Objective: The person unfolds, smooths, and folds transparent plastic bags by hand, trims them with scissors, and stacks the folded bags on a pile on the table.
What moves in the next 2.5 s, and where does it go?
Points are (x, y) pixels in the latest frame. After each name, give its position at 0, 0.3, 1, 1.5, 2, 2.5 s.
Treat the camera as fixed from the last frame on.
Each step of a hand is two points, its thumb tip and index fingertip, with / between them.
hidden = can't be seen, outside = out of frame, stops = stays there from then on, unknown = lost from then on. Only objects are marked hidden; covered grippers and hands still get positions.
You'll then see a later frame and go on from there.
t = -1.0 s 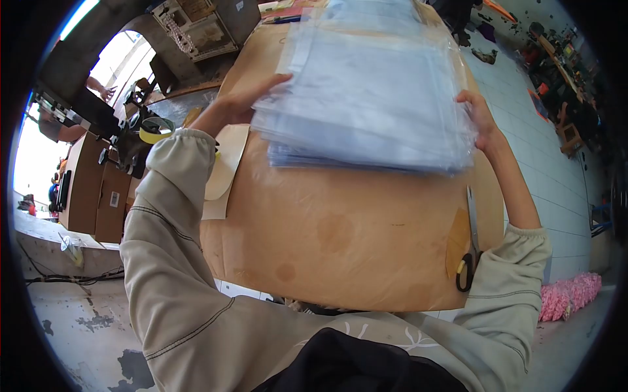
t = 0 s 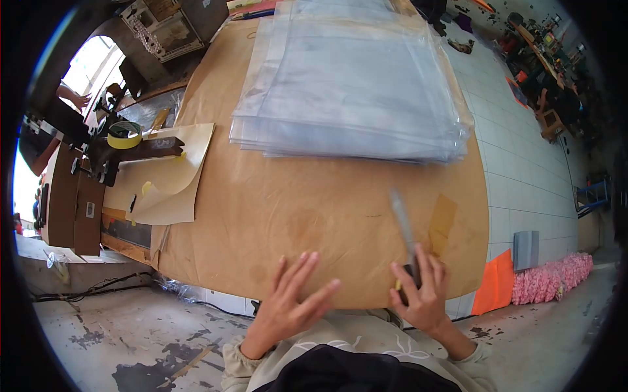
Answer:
black-handled scissors: (410, 253) (305, 234) (241, 194) stops
single transparent plastic bag: hidden hidden hidden (348, 82) (347, 74) (333, 80)
left hand: (328, 308)/(331, 275) (305, 283)/(288, 246) (279, 130)/(272, 84) (296, 138)/(254, 93) (291, 109)/(283, 107) (280, 118)/(271, 86)
right hand: (392, 292)/(398, 264) (310, 282)/(297, 255) (323, 152)/(324, 88) (351, 116)/(327, 82) (354, 114)/(345, 91) (360, 105)/(332, 89)

